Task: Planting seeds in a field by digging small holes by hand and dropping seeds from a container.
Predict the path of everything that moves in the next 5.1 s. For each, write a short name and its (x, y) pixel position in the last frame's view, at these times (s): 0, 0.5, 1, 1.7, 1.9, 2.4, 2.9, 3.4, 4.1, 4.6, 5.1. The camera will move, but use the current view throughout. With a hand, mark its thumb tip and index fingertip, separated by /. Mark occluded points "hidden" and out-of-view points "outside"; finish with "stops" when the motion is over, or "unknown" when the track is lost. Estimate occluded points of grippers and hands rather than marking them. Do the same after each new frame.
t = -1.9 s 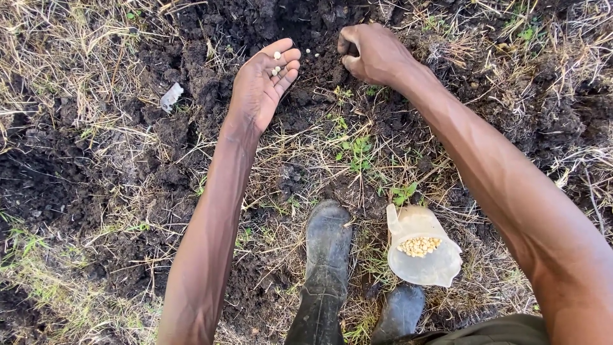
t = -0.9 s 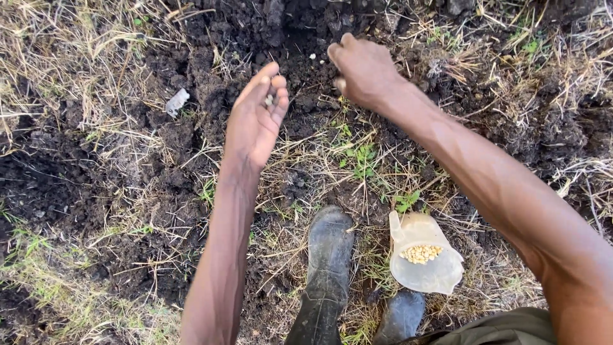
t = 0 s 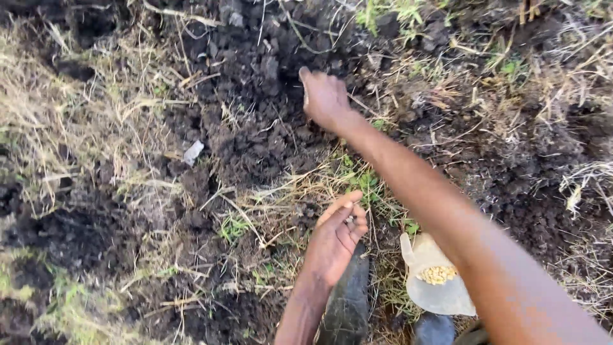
small handful of pale seeds: (350, 219) (336, 213) (327, 221) (325, 214) (328, 215) (323, 213) (322, 217) (330, 210) (331, 206) (330, 208) hidden
left hand: (351, 208)/(359, 190) (336, 202)/(345, 188) (329, 209)/(338, 192) (326, 203)/(336, 187) (329, 203)/(338, 188) (323, 202)/(333, 189) (321, 204)/(330, 190) (331, 201)/(340, 186) (328, 194)/(344, 190) (330, 195)/(344, 193) (343, 205)/(359, 202)
right hand: (323, 97)/(304, 80) (310, 124)/(303, 92) (304, 123)/(294, 120) (323, 115)/(308, 114) (305, 78)/(307, 91) (299, 118)/(304, 109) (308, 98)/(309, 97) (308, 108)/(311, 104) (317, 95)/(322, 87) (311, 108)/(310, 97) (314, 115)/(309, 124)

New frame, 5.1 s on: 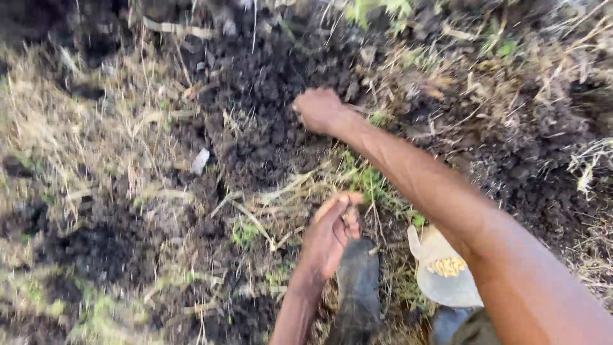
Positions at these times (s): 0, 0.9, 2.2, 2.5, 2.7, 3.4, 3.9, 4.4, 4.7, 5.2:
translucent plastic seed container: (446, 269) (446, 269) (446, 269) (446, 269) (446, 269) (446, 269) (451, 269) outside outside outside
left hand: (346, 199)/(361, 195) (411, 239)/(417, 254) unknown
right hand: (313, 114)/(308, 123) (329, 110)/(308, 99) (333, 97)/(323, 104) (331, 97)/(323, 102) (330, 95)/(322, 100) (324, 96)/(319, 96) (359, 113)/(359, 114) outside unknown

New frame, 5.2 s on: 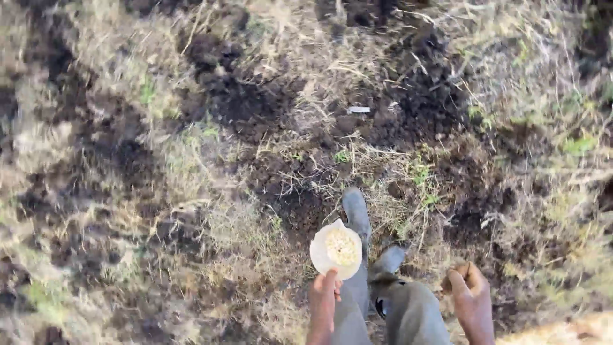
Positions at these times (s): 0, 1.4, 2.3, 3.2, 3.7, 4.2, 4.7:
translucent plastic seed container: (336, 251) outside outside outside outside outside outside
dark soil clod: hidden hidden hidden outside outside outside (355, 21)
left hand: (337, 271)/(341, 278) (245, 21)/(244, 53) outside outside outside outside outside
right hand: (453, 272)/(453, 281) (414, 64)/(414, 77) outside outside outside outside (344, 24)/(362, 11)

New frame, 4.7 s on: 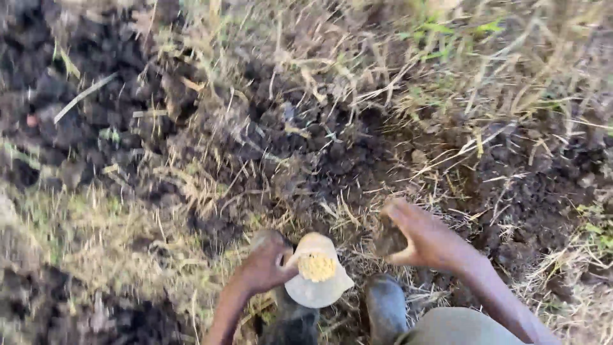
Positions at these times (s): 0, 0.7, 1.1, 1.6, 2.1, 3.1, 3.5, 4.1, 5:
left hand: (304, 272)/(296, 259) (303, 270)/(293, 252) (304, 269)/(295, 253) (305, 264)/(295, 250) (309, 268)/(287, 244) (305, 261)/(294, 249) (306, 262)/(292, 248) (307, 260)/(290, 245) (306, 266)/(297, 250)
right hand: (387, 265)/(379, 213) (364, 208)/(360, 191) (347, 176)/(343, 155) (488, 72)/(507, 55) (338, 191)/(342, 164) (402, 162)/(412, 149) (355, 166)/(358, 145) (348, 176)/(363, 140) (341, 181)/(339, 167)

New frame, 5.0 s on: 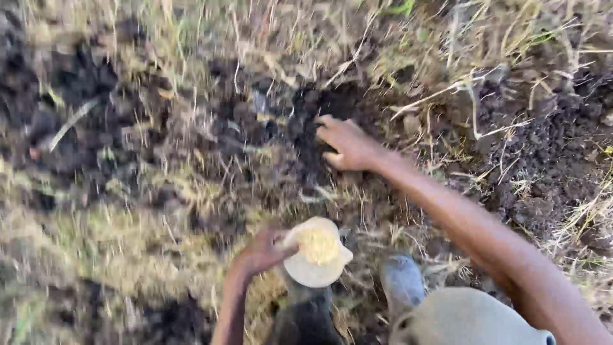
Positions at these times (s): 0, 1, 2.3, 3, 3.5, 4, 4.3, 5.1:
translucent plastic seed container: (316, 252) (287, 231) stops
small handful of pale seeds: hidden hidden hidden (288, 233) (286, 233) (319, 188) (322, 165) (316, 140)
left hand: (300, 244)/(293, 230) (266, 224)/(260, 223) (297, 226)/(300, 216) (292, 240)/(300, 227) (283, 240)/(299, 222) (318, 193)/(337, 176) (321, 172)/(337, 154) (321, 142)/(329, 127)
right hand: (329, 155)/(325, 142) (350, 129)/(352, 135) (348, 142)/(351, 138) stops

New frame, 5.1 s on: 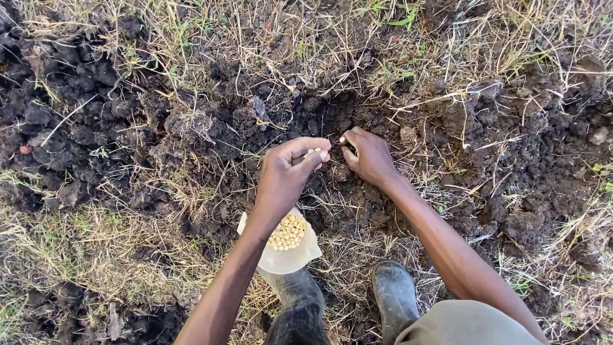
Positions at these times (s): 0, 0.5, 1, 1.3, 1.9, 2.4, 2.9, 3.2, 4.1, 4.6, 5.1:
small handful of pale seeds: (315, 152) (314, 150) (320, 149) (336, 129) hidden hidden hidden hidden hidden hidden hidden
left hand: (319, 154)/(328, 140) (321, 152)/(329, 137) (319, 153)/(328, 138) (311, 152)/(322, 135) (282, 167)/(294, 148) (271, 184)/(283, 166) (267, 192)/(280, 177) (262, 199)/(275, 186) (259, 191)/(273, 175) (251, 193)/(264, 176) (255, 188)/(269, 173)
right hand: (344, 151)/(345, 147) (345, 151)/(344, 147) (344, 151)/(344, 147) (344, 154)/(343, 147) (326, 175)/(324, 142) (312, 157)/(319, 146) (328, 179)/(325, 169) (342, 141)/(348, 121) (346, 164)/(349, 154) (341, 186)/(350, 168) (327, 150)/(342, 137)

